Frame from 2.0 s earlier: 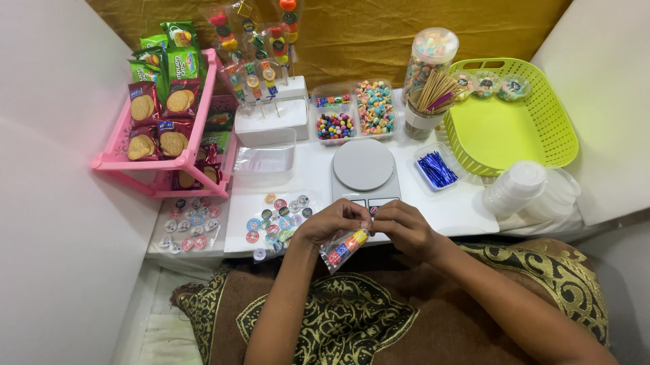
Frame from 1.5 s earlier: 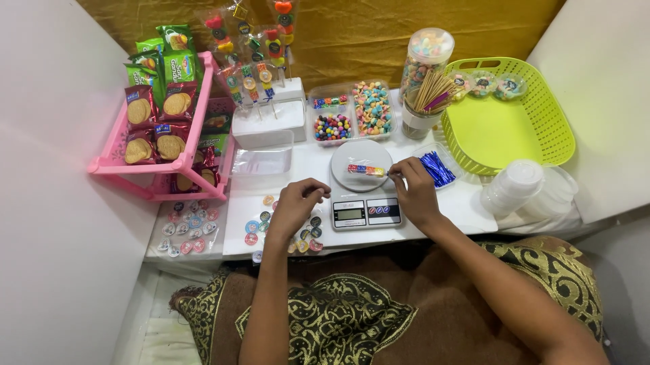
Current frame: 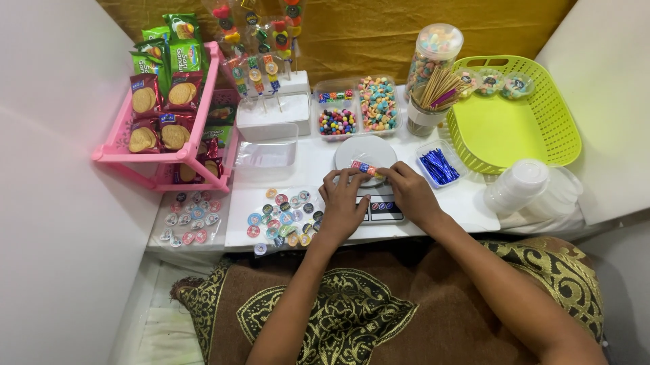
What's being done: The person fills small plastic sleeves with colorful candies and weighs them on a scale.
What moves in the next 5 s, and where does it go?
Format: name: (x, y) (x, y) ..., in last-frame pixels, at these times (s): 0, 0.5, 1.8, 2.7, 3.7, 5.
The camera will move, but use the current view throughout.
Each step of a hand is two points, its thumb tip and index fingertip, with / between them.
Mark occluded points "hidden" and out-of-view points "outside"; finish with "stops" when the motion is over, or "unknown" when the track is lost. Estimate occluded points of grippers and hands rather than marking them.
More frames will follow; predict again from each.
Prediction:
round pink sticker: (280, 199) hidden hidden hidden (272, 191) (365, 180)
left hand: (367, 197)/(370, 178) (325, 193)/(329, 189) (273, 200)/(273, 196) (269, 197)/(274, 198) (264, 194)/(267, 193) (361, 185)/(358, 182)
right hand: (391, 178)/(379, 171) (391, 177)/(380, 170) (388, 177)/(378, 169) (329, 248)/(316, 224) (333, 256)/(318, 228) (369, 178)/(369, 175)

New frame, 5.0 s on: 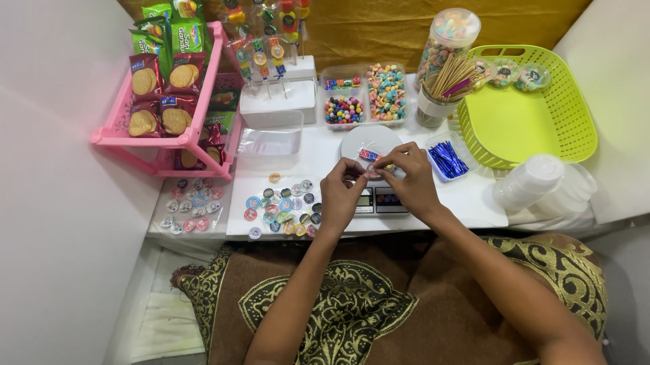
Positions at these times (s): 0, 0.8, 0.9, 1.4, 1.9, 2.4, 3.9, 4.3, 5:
round pink sticker: (372, 172) (375, 157) (374, 157) (369, 155) (370, 154) (370, 154) (374, 156) stops
left hand: (367, 177)/(364, 174) (372, 186)/(373, 163) stops
right hand: (376, 171)/(375, 168) (381, 158)/(378, 156) (381, 157)/(377, 155) (381, 157)/(376, 153) (377, 157)/(376, 154) (378, 157)/(376, 155) (382, 160)/(380, 159) (378, 165)/(374, 154) (381, 162)/(383, 162)

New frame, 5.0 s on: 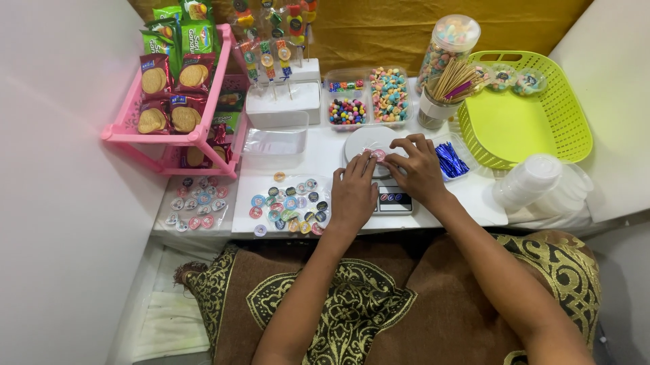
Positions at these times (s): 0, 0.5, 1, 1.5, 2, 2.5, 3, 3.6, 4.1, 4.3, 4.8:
wrapped colorful candy skewer: (379, 156) (379, 155) (381, 156) (383, 155) (380, 156) (386, 139) (390, 145) (393, 144) (357, 124) (348, 124) (386, 144)
round pink sticker: (379, 155) (379, 154) (382, 156) (383, 153) (379, 155) (386, 136) (391, 144) (394, 142) (358, 123) (348, 123) (386, 143)
left hand: (374, 184)/(376, 158) (374, 184)/(377, 157) (375, 184)/(377, 157) (374, 184)/(375, 152) (378, 183)/(371, 177) (392, 185)/(385, 181) (386, 179)/(386, 176) (384, 182)/(386, 179) (354, 164)/(356, 157) (348, 164)/(351, 157) (380, 183)/(383, 176)
right hand: (384, 161)/(386, 161) (385, 164)/(383, 159) (388, 160)/(389, 161) (404, 172)/(402, 165) (396, 180)/(395, 166) (389, 171)/(390, 159) (382, 171)/(390, 163) (382, 172)/(392, 165) (379, 172)/(378, 174) (380, 172)/(378, 173) (380, 168)/(383, 167)

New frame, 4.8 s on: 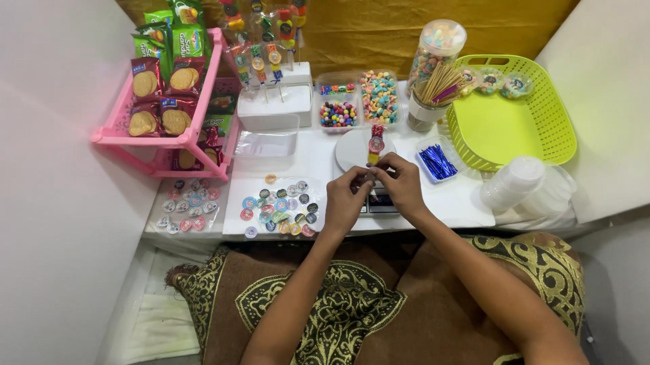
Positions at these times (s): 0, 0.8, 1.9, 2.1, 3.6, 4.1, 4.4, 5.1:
wrapped colorful candy skewer: (376, 145) (376, 147) (296, 55) (291, 54) (289, 61) stops
round pink sticker: (376, 144) (376, 147) (296, 54) (291, 53) stops
left hand: (370, 184)/(372, 177) (371, 178)/(370, 178) (296, 86)/(297, 81) (295, 86)/(296, 82) (293, 93)/(294, 88) (295, 91)/(291, 86) (294, 93)/(287, 86) (368, 181)/(362, 157)

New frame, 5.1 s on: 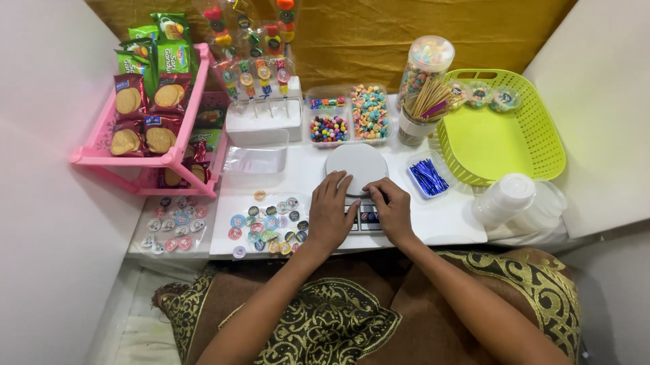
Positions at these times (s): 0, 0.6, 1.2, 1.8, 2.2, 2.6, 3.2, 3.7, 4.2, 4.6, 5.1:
bare wooden skewer: hidden hidden (434, 106) (367, 160) (363, 162) (360, 164) (360, 164) (364, 163) (369, 167) (364, 184) (365, 187)
green cube candy: hidden hidden hidden hidden hidden hidden hidden hidden (346, 150) (337, 167) (338, 168)
left hand: (358, 201)/(352, 177) (362, 204)/(351, 178) (363, 204)/(351, 179) (362, 203)/(350, 179) (351, 169)/(347, 164) (326, 106)/(338, 99) (323, 97)/(330, 99) (330, 91)/(334, 91) (347, 159)/(349, 142) (337, 171)/(338, 155) (337, 169)/(339, 156)
right hand: (371, 186)/(363, 192) (418, 141)/(415, 130) (435, 116)/(431, 111) (369, 179)/(361, 173) (364, 182)/(362, 182) (362, 187)/(362, 187) (362, 189)/(361, 187) (364, 188)/(364, 185) (384, 189)/(376, 187) (390, 202)/(381, 195) (397, 204)/(386, 199)

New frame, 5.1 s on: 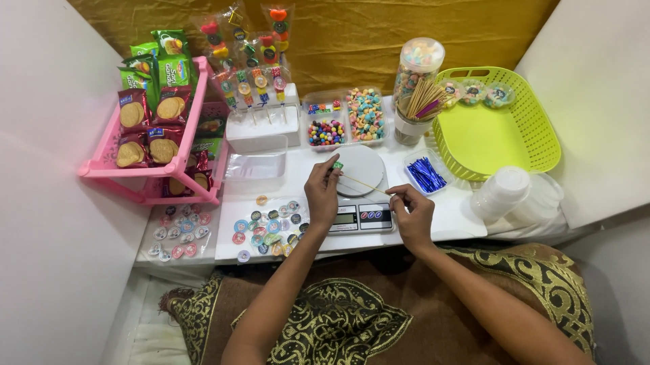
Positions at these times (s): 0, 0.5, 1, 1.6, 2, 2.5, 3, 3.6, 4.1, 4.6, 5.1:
green cube candy: (337, 166) (339, 168) (341, 168) (361, 181) (369, 186) stops
left hand: (337, 168)/(338, 155) (338, 170)/(338, 156) (341, 170)/(341, 156) (360, 183)/(364, 165) (371, 188)/(375, 171) (364, 183)/(358, 173) (366, 183)/(363, 184) (363, 181)/(361, 182) (354, 174)/(355, 179) (335, 130)/(338, 127) (322, 97)/(321, 99)
right hand: (396, 199)/(385, 195) (394, 196)/(383, 193) (386, 196)/(376, 191) (373, 190)/(367, 186) (378, 185)/(370, 186) (378, 185)/(372, 185) (374, 187)/(368, 189) stops

